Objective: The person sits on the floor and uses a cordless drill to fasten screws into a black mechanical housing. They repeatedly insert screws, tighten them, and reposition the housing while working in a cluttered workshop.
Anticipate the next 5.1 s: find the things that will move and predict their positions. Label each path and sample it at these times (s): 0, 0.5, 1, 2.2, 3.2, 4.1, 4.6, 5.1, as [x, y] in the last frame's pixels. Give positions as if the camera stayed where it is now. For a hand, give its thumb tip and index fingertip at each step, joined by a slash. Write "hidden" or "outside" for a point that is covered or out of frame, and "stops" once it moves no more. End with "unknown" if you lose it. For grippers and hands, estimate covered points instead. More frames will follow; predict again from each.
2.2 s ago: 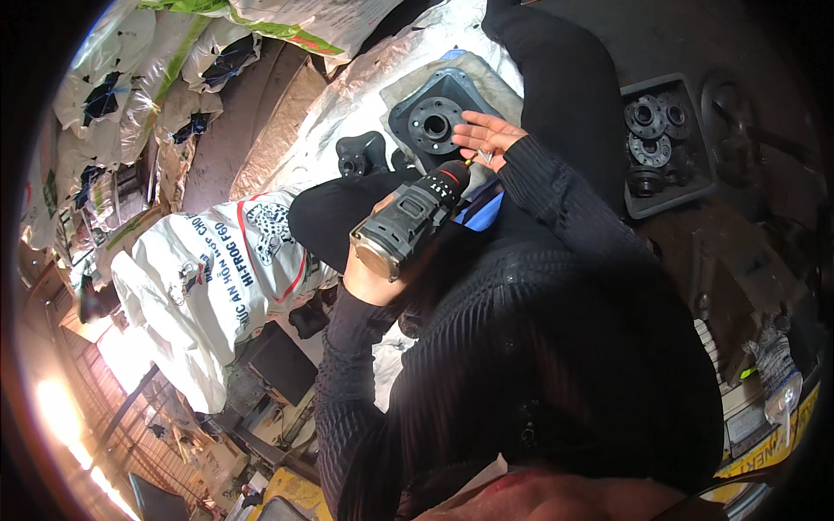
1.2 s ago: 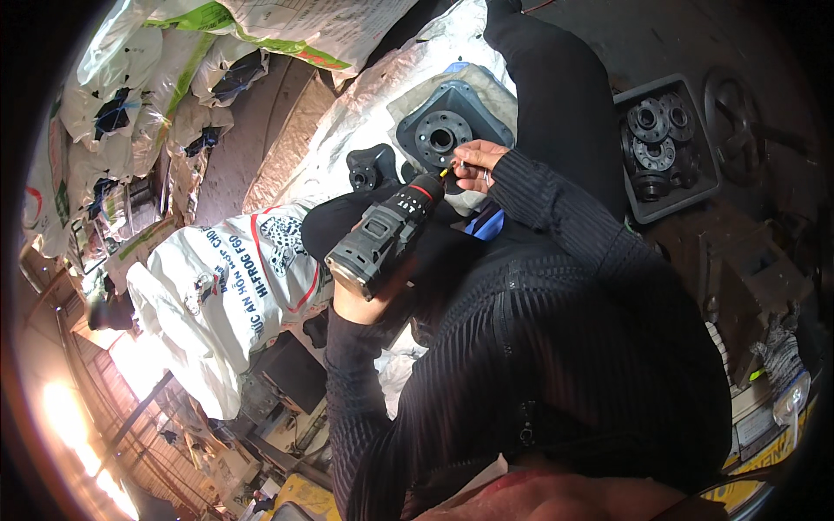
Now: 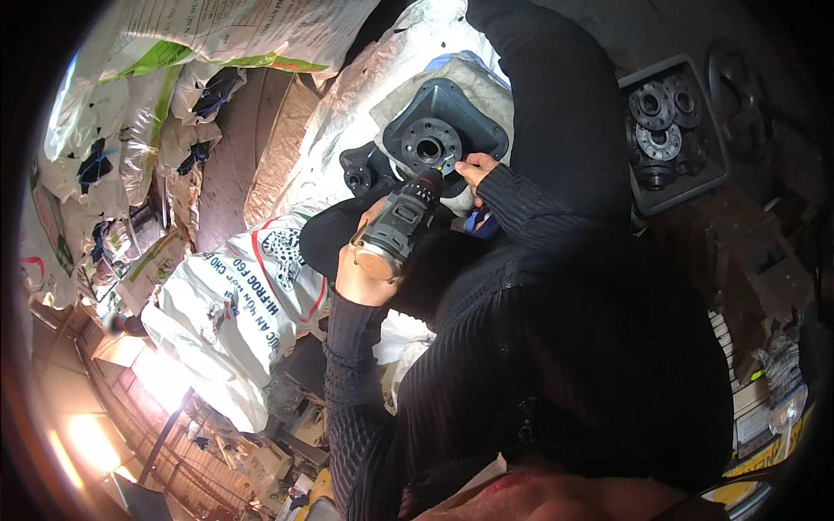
gray cordless drill: [397, 224] [403, 209] [410, 202] [400, 273] [404, 273] [371, 167] [382, 173] [424, 273]
small silver screw: hidden hidden hidden [477, 183] [462, 176] [425, 128] hidden hidden
left hand: [404, 250]/[400, 212] [406, 243]/[401, 197] [415, 226]/[411, 177] [423, 288]/[409, 254] [414, 283]/[399, 244] [374, 208]/[369, 160] [382, 202]/[376, 158] [429, 296]/[411, 242]
right hand: [458, 163]/[462, 165] [450, 164]/[449, 171] [449, 166]/[446, 171] [474, 173]/[456, 152] [461, 162]/[450, 147] [453, 147]/[454, 143] [447, 148]/[450, 145] [450, 132]/[452, 129]

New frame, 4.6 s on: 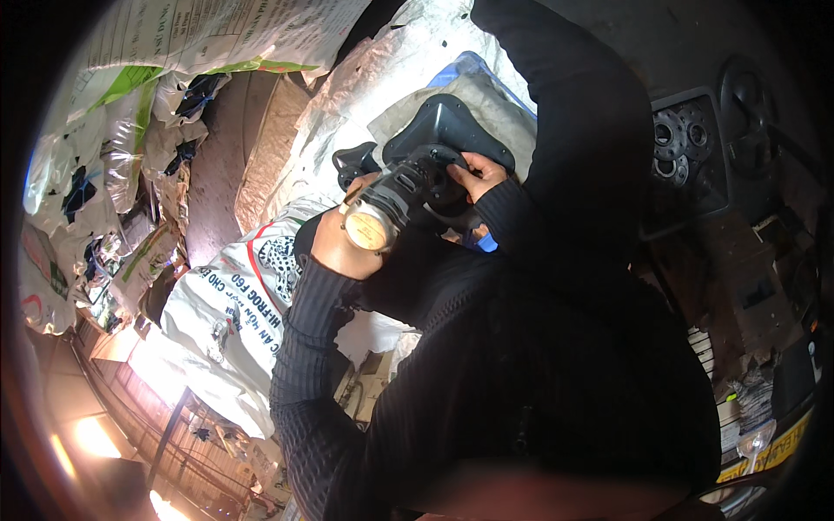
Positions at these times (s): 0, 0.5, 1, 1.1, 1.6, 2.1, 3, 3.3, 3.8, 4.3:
gray cordless drill: [386, 208] [433, 295] [419, 347] stops
black housing with round flange: [444, 150] [444, 140] [270, 241] [298, 257] [359, 263] stops
red-framed eyeglasses: hidden hidden hidden hidden [342, 483] [421, 427] [454, 426] [458, 428] [477, 438] [464, 434]
left hand: [386, 239]/[379, 192] [432, 324]/[415, 278] outside/[336, 520] outside [329, 483]/[312, 474] [384, 424]/[398, 377] [403, 348]/[407, 330] [442, 391]/[451, 377] [433, 404]/[434, 399] [449, 401]/[455, 391]
right hand: [449, 167]/[451, 161] [452, 150]/[454, 144] [297, 267]/[280, 253] [314, 283]/[298, 273] outside [445, 444]/[439, 421] [464, 430]/[464, 420] [467, 435]/[470, 421] [473, 444]/[493, 426] [442, 436]/[469, 419]

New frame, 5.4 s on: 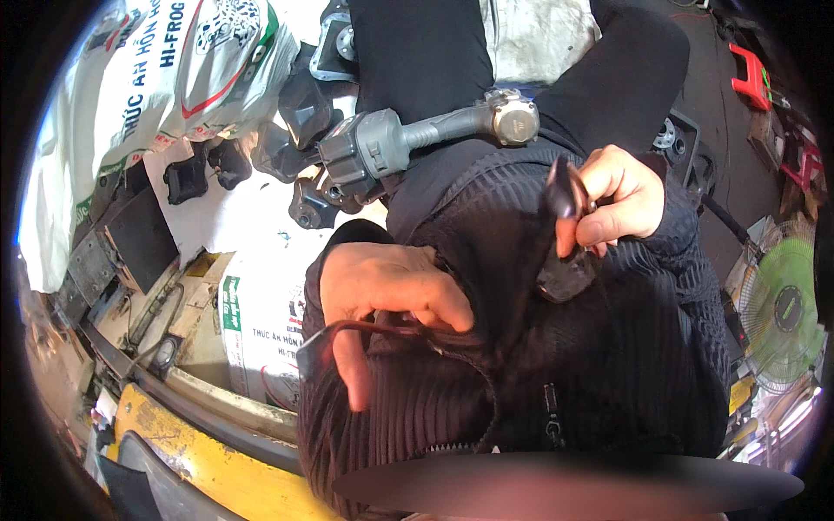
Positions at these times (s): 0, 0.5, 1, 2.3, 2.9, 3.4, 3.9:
red-framed eyeglasses: [521, 300] [506, 269] [527, 267] [763, 321] hidden hidden hidden
left hand: [339, 399]/[456, 333] [382, 359]/[423, 288] [390, 382]/[454, 290] unknown
right hand: [576, 238]/[562, 247] [573, 243]/[559, 238] [589, 228]/[578, 237] unknown

